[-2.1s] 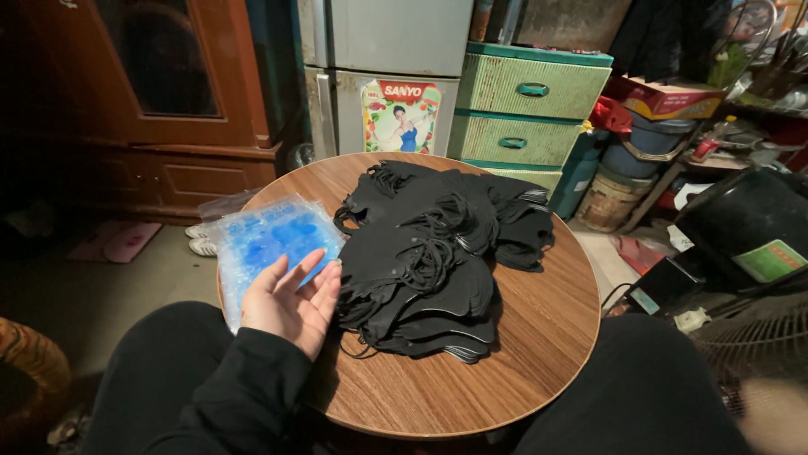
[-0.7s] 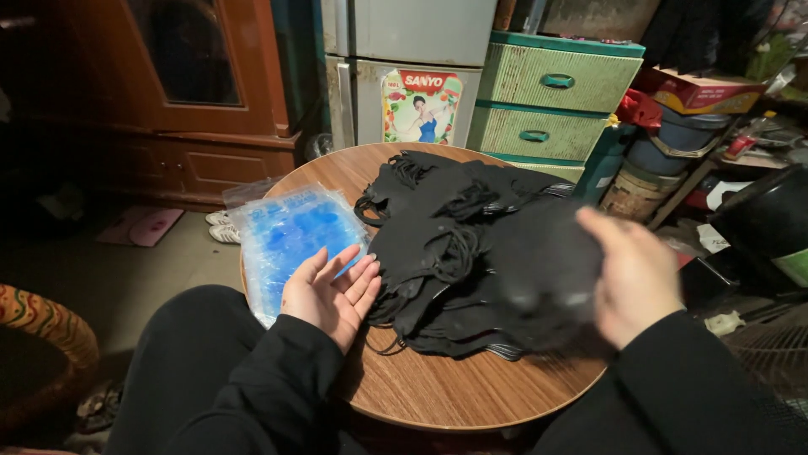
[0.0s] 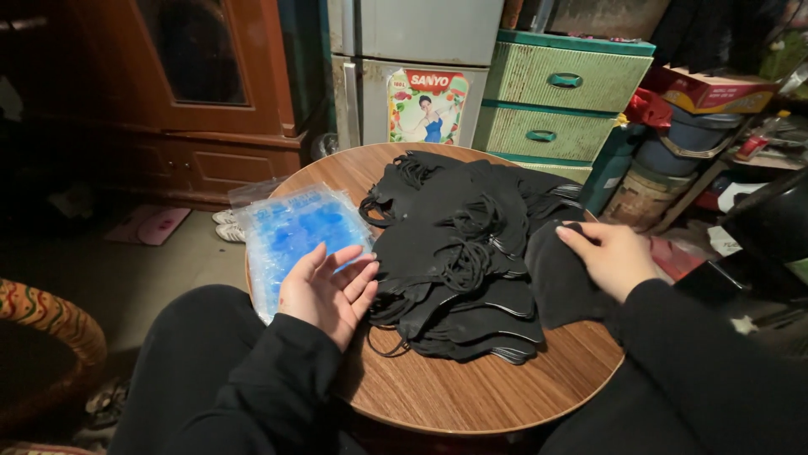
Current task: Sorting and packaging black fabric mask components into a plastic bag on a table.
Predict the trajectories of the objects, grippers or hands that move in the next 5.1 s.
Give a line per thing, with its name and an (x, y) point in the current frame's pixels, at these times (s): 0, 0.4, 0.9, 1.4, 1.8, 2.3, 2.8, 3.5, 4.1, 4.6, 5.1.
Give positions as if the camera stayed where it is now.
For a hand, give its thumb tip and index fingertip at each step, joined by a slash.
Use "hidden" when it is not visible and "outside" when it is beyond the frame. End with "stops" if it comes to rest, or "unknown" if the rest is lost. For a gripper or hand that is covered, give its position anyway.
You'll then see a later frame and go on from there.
black fabric mask: (559, 263) (585, 241) (460, 299) (430, 289) (426, 291) (432, 288) (426, 285) (428, 289) hidden hidden hidden
black fabric mask: hidden hidden hidden hidden hidden (497, 252) (538, 230) (564, 191) (434, 290) stops
left hand: (323, 246)/(357, 250) (335, 241)/(367, 243) (458, 272)/(482, 291) (417, 276)/(428, 281) (406, 262)/(431, 288) (404, 257)/(435, 269) (400, 260)/(434, 268) (404, 260)/(434, 268) (412, 257)/(449, 269) (417, 262)/(444, 269) (416, 262)/(442, 269)
right hand: (562, 230)/(561, 238) (617, 191)/(630, 233) (471, 229)/(471, 263) (441, 213)/(438, 233) (426, 241)/(436, 225) (516, 235)/(520, 248) (582, 209)/(580, 204) (610, 188)/(611, 185) (456, 263)/(456, 258) stops

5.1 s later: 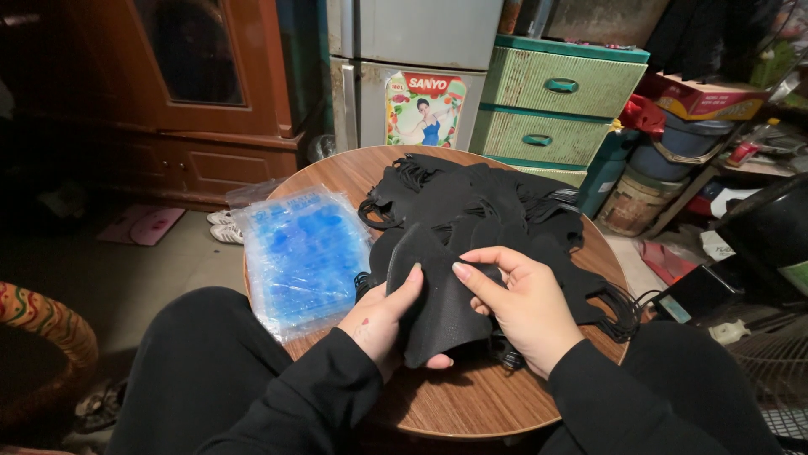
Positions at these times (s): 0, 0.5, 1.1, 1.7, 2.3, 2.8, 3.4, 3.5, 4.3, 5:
black fabric mask: (441, 296) (448, 297) (435, 287) (440, 286) (437, 282) (433, 284) (417, 275) hidden hidden hidden
black fabric mask: hidden hidden hidden hidden hidden (511, 257) (490, 251) (459, 271) (441, 284) (440, 289)
left hand: (421, 265)/(445, 272) (429, 265)/(451, 299) (409, 248)/(430, 280) (416, 255)/(439, 264) (403, 250)/(431, 266) (415, 243)/(429, 271) (418, 247)/(434, 271) (417, 246)/(436, 271) (446, 272)/(460, 294) (448, 278)/(437, 328)
right hand: (460, 270)/(458, 262) (465, 269)/(458, 254) (475, 260)/(459, 244) (476, 273)/(470, 324) (464, 288)/(477, 334) (508, 260)/(544, 237) (506, 217)/(501, 205) (473, 239)/(475, 224) (446, 264)/(454, 255) (427, 268)/(418, 242)

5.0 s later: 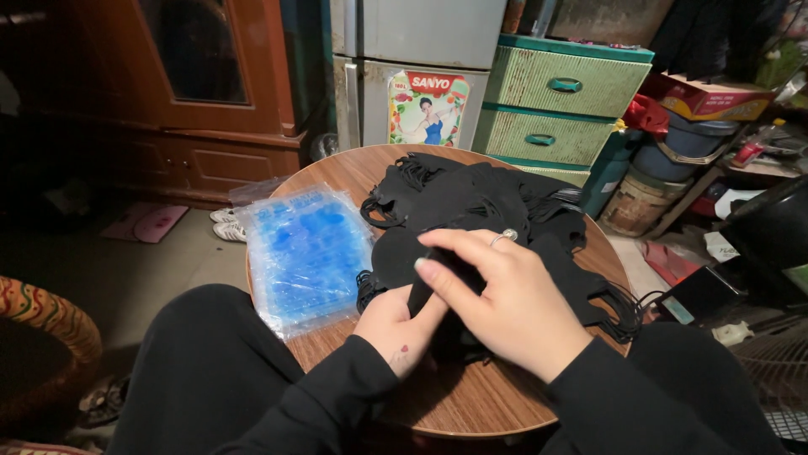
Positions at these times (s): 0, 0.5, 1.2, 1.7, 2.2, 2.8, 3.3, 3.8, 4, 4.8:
black fabric mask: (442, 288) (442, 274) (420, 268) (422, 271) (425, 269) hidden hidden hidden hidden hidden
black fabric mask: hidden hidden (501, 263) (513, 255) (531, 199) (444, 281) (449, 285) (449, 288) (447, 283) (440, 280)
left hand: (449, 277)/(438, 328) (412, 249)/(435, 279) (380, 240)/(398, 285) (379, 246)/(406, 291) (393, 234)/(428, 286) (395, 220)/(455, 276) (455, 261)/(459, 288) (454, 268)/(452, 302) (446, 271)/(443, 307) (432, 262)/(428, 284)
right hand: (429, 267)/(420, 242) (440, 280)/(437, 217) (482, 279)/(516, 232) (511, 238)/(527, 222) (562, 165)/(553, 164) (454, 243)/(457, 227) (454, 250)/(458, 236) (452, 250)/(449, 218) (433, 259)/(427, 214) (486, 274)/(504, 235)

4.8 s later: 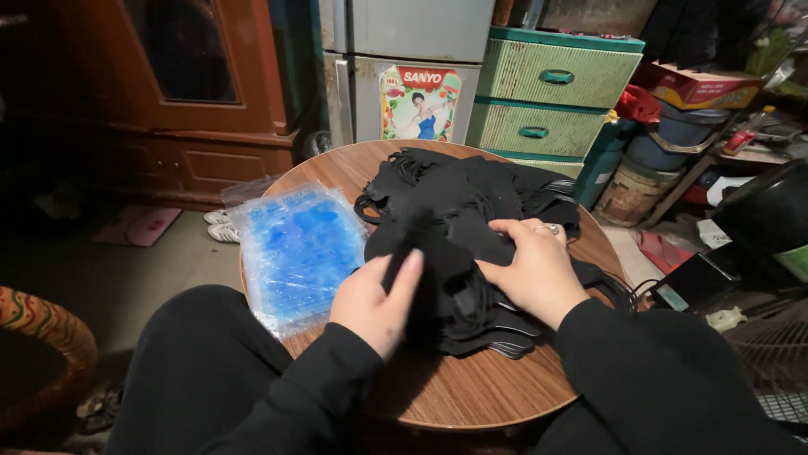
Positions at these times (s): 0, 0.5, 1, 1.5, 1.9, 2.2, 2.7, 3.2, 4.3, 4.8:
black fabric mask: (482, 243) (498, 242) (507, 198) (444, 278) (443, 280) (442, 283) (434, 273) (438, 270) (422, 268) (423, 266)
left hand: (423, 257)/(420, 279) (430, 281)/(432, 276) (419, 245)/(423, 290) (391, 217)/(453, 272) (437, 234)/(445, 262) (444, 260)/(448, 281) (439, 269)/(430, 306) (439, 266)/(424, 306) (405, 246)/(411, 289) (409, 248)/(416, 287)
right hand: (479, 268)/(496, 228) (490, 233)/(516, 224) (541, 168)/(538, 163) (450, 250)/(457, 221) (449, 256)/(452, 222) (444, 258)/(451, 228) (438, 248)/(442, 193) (426, 256)/(417, 223) (531, 274)/(566, 238) (564, 253)/(581, 245)

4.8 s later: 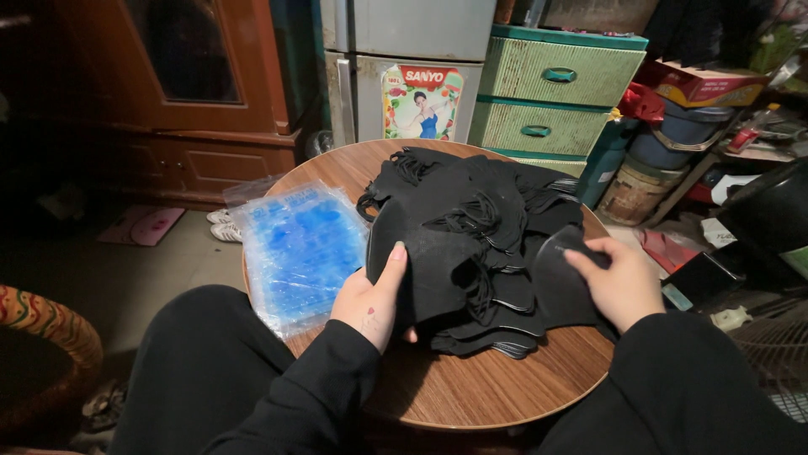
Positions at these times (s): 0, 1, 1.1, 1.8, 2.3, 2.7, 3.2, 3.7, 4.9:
black fabric mask: (563, 272) (447, 280) (442, 282) (446, 282) (446, 284) (447, 285) (437, 268) (422, 263) (429, 266)
left hand: (413, 247)/(419, 286) (393, 217)/(435, 274) (390, 213)/(431, 278) (460, 264)/(456, 285) (452, 267)/(449, 301) (449, 277)/(431, 317) (413, 235)/(419, 280) (408, 242)/(416, 284) (406, 243)/(418, 300)
right hand: (568, 252)/(585, 245) (464, 233)/(464, 229) (461, 239)/(462, 230) (458, 242)/(461, 235) (471, 226)/(451, 239) (443, 244)/(430, 237) (467, 271)/(468, 238) (525, 238)/(527, 222) (577, 258)/(591, 261)

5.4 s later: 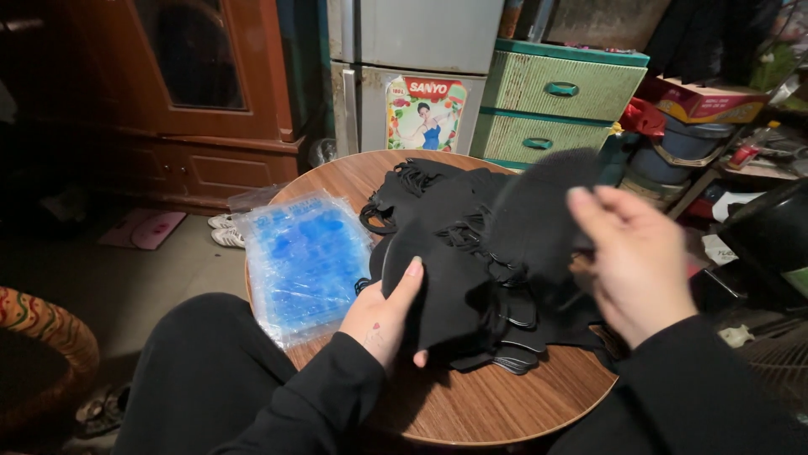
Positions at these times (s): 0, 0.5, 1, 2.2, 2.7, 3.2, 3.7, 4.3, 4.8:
black fabric mask: (543, 225) (452, 291) (447, 295) (446, 289) stops
left hand: (423, 258)/(442, 300) (403, 241)/(449, 268) (380, 239)/(446, 266) (450, 292)/(436, 322) (447, 279)/(441, 323) (409, 253)/(439, 300) (432, 258)/(441, 306) (427, 261)/(433, 301) (428, 263)/(431, 303)
right hand: (577, 200)/(576, 184) (463, 262)/(468, 244) (460, 267)/(465, 250) (443, 266)/(447, 204) (435, 277)/(424, 236) (504, 274)/(498, 258) (531, 291)/(573, 266) (566, 285)/(577, 271) (559, 276)/(569, 278)

